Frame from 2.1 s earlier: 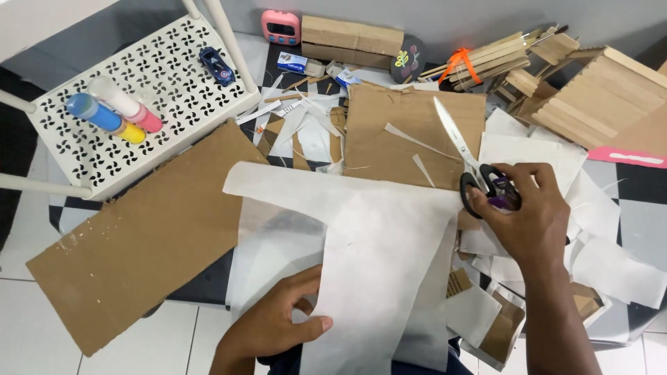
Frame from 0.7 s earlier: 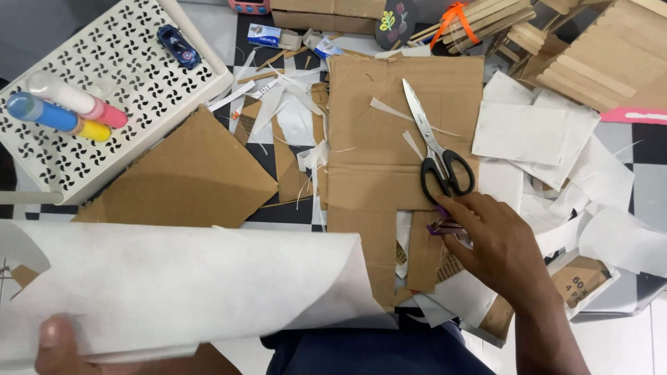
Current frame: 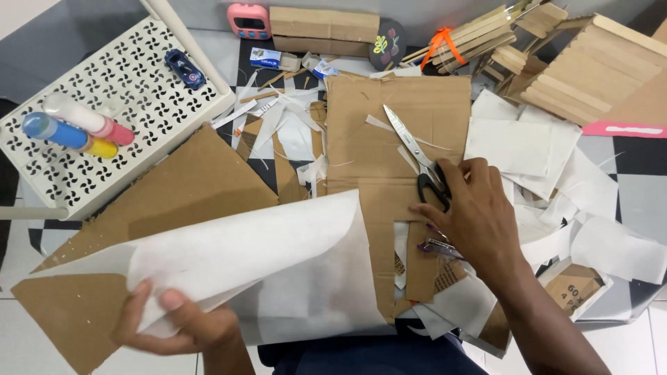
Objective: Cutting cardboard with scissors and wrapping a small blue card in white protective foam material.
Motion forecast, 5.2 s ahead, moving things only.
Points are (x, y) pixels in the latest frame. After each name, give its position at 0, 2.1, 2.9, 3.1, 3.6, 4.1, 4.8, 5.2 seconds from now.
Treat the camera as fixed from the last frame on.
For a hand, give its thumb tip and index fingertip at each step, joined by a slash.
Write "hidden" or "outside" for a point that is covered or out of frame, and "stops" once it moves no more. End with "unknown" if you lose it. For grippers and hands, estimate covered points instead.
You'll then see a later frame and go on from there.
black-handled scissors: (425, 165) hidden (393, 179) (402, 207) stops
large notched cardboard sheet: (386, 172) (304, 121) (179, 186) (204, 170) (320, 118) (318, 107) (313, 114) (307, 114)
stapled white foam-wrapped square: (509, 146) (509, 146) (509, 146) (509, 146) (533, 152) (345, 183) (325, 193) (326, 195)
left hand: (171, 290)/(146, 287) (330, 259)/(304, 249) (226, 249)/(203, 224) (240, 258)/(201, 218) (331, 182)/(334, 168) (334, 181)/(332, 160) (324, 186)/(327, 161) (333, 191)/(327, 164)
right hand: (413, 207)/(442, 162) (651, 24)/outside (418, 182)/(417, 165) (457, 177)/(456, 159) (527, 158)/(540, 124) (358, 183)/(366, 138) (328, 233)/(332, 186) (330, 234)/(334, 191)

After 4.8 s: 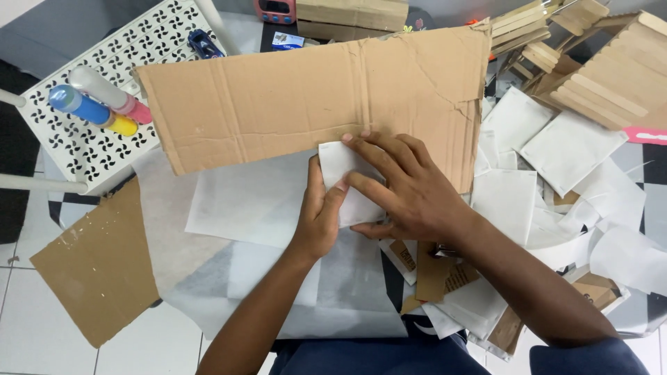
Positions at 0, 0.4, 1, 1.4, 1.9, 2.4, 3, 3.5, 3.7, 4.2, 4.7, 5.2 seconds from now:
black-handled scissors: (423, 204) (423, 204) (423, 204) (423, 204) (423, 204) (423, 204) (428, 201) (444, 233) (431, 243) (416, 231) (411, 226) (408, 227)
large notched cardboard sheet: (336, 104) (330, 103) (333, 102) (332, 104) (311, 99) (284, 91) (267, 89) (250, 28) (268, 32) (308, 53) (305, 53) (302, 56)
stapled white foam-wrapped square: (352, 183) (352, 185) (355, 185) (357, 185) (340, 173) (318, 174) (297, 173) (279, 135) (300, 138) (328, 152) stops
left hand: (342, 178)/(346, 153) (352, 183)/(346, 156) (355, 183)/(344, 154) (356, 183)/(345, 156) (340, 179)/(321, 149) (322, 177)/(286, 135) (303, 181)/(256, 131) (285, 154)/(215, 90) (304, 154)/(251, 96) (334, 162)/(287, 106) (330, 162)/(290, 109) (331, 164)/(298, 119)
right hand: (343, 226)/(350, 179) (345, 227)/(352, 184) (354, 227)/(354, 183) (360, 236)/(353, 179) (517, 190)/(517, 169) (421, 211)/(438, 194) (430, 213)/(424, 176) (426, 285)/(418, 245) (445, 310)/(406, 249) (416, 300)/(394, 228) (415, 302)/(389, 230) (417, 293)/(384, 228)

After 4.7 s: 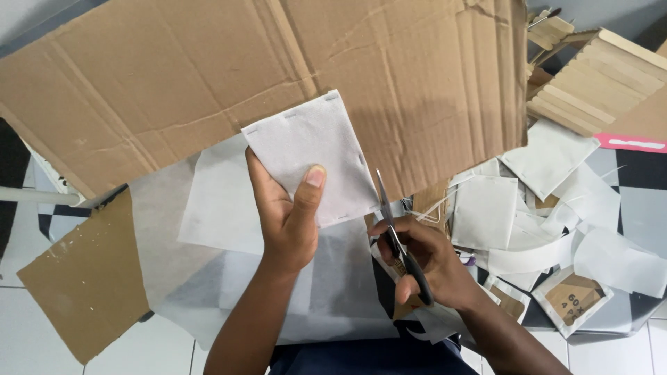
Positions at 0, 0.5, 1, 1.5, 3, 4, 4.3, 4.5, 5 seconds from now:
black-handled scissors: (391, 227) (386, 226) (386, 228) (381, 226) (451, 224) (586, 180) (521, 258) (456, 294) (421, 247)
large notched cardboard sheet: (290, 68) (286, 71) (289, 73) (286, 75) (307, 175) (337, 177) (331, 131) (332, 99) (357, 106)
stapled white foam-wrapped square: (311, 160) (307, 162) (307, 163) (306, 165) (383, 237) (545, 175) stops
left hand: (315, 169)/(276, 120) (315, 171)/(283, 129) (314, 173)/(285, 131) (313, 174)/(284, 132) (323, 238)/(281, 210) (345, 231)/(323, 210) (357, 202)/(317, 175) (361, 172)/(314, 133) (380, 181)/(339, 147)
right hand: (400, 304)/(376, 235) (400, 292)/(370, 232) (401, 297)/(368, 232) (393, 288)/(363, 234) (410, 260)/(429, 237) (535, 198)/(581, 176) (540, 325)/(484, 262) (486, 356)/(431, 301) (433, 307)/(393, 254)

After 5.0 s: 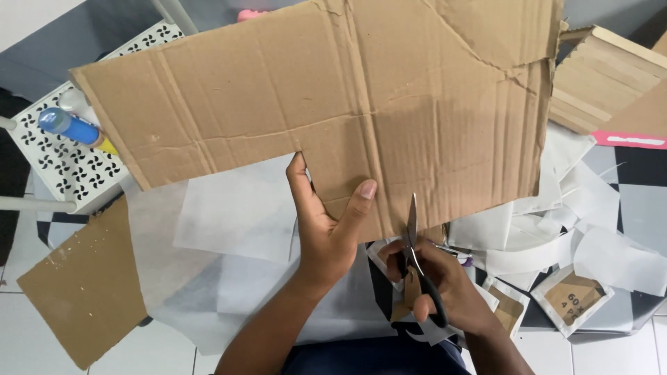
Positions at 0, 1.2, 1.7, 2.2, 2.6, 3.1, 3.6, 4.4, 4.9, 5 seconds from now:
black-handled scissors: (411, 250) (397, 237) (394, 233) (392, 231) (394, 234) (393, 231) (395, 227) stops
large notched cardboard sheet: (344, 109) (325, 109) (328, 110) (328, 115) (337, 124) (334, 126) (341, 131) (344, 134) (343, 140) (343, 143)
left hand: (368, 184)/(328, 151) (355, 186)/(313, 146) (358, 162)/(331, 143) (357, 170)/(328, 146) (361, 181)/(333, 155) (361, 185)/(331, 157) (364, 187)/(334, 156) (367, 194)/(337, 179) (367, 200)/(337, 167) (367, 202)/(340, 174)
right hand: (424, 310)/(386, 256) (396, 289)/(376, 253) (393, 283)/(375, 250) (387, 282)/(374, 250) (394, 291)/(386, 270) (386, 286)/(388, 270) (383, 281)/(386, 268) (388, 279)/(400, 272) (379, 276)/(414, 272) (380, 278)/(418, 272)

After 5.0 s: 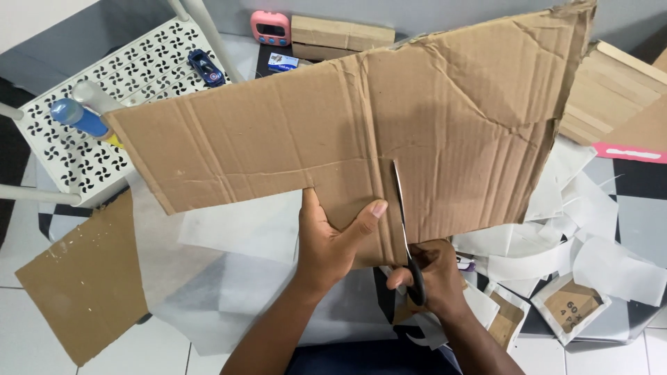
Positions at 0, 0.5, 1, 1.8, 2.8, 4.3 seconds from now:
black-handled scissors: (404, 227) (405, 229) (397, 253) (528, 208) (400, 251) (387, 237)
large notched cardboard sheet: (357, 144) (356, 151) (320, 130) (369, 162) (351, 126) (346, 134)
small cardboard rectangle: hidden hidden hidden (446, 211) (445, 163) (438, 172)
left hand: (379, 202)/(352, 175) (379, 210)/(345, 167) (338, 193)/(297, 155) (248, 214)/(316, 181) (329, 201)/(297, 144) (331, 210)/(309, 163)
right hand: (387, 278)/(422, 275) (394, 282)/(396, 259) (408, 313)/(376, 262) (469, 216)/(499, 187) (393, 304)/(382, 246) (377, 282)/(357, 238)

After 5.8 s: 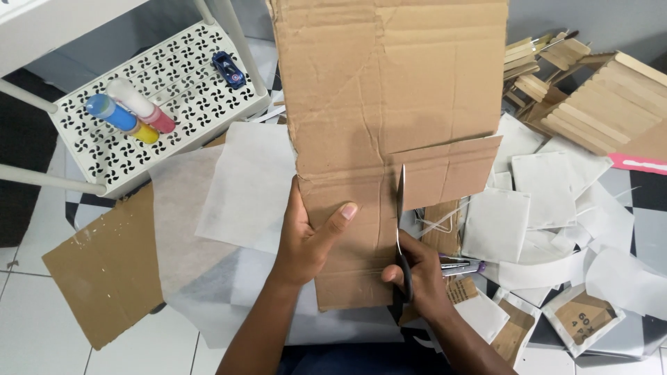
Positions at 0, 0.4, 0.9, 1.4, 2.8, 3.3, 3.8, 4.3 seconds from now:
black-handled scissors: (398, 229) (399, 229) (400, 228) (400, 229) (406, 236) (507, 245) (521, 231) (528, 225)
large notched cardboard sheet: (370, 133) (371, 133) (376, 137) (376, 138) (358, 129) (348, 142) (321, 154) (324, 152)
small cardboard rectangle: (448, 173) (448, 174) (451, 182) (450, 185) (421, 203) (421, 203) (421, 203) (445, 200)
left hand: (350, 205)/(331, 157) (350, 206)/(329, 157) (351, 211)/(334, 164) (351, 214)/(333, 167) (333, 205)/(316, 156) (306, 187)/(308, 139) (349, 194)/(359, 159) (406, 187)/(415, 190)
right hand: (389, 273)/(371, 241) (387, 272)/(372, 240) (387, 272)/(371, 236) (386, 273)/(373, 239) (413, 286)/(375, 240) (492, 298)/(468, 212) (492, 272)/(500, 202) (493, 267)/(529, 194)

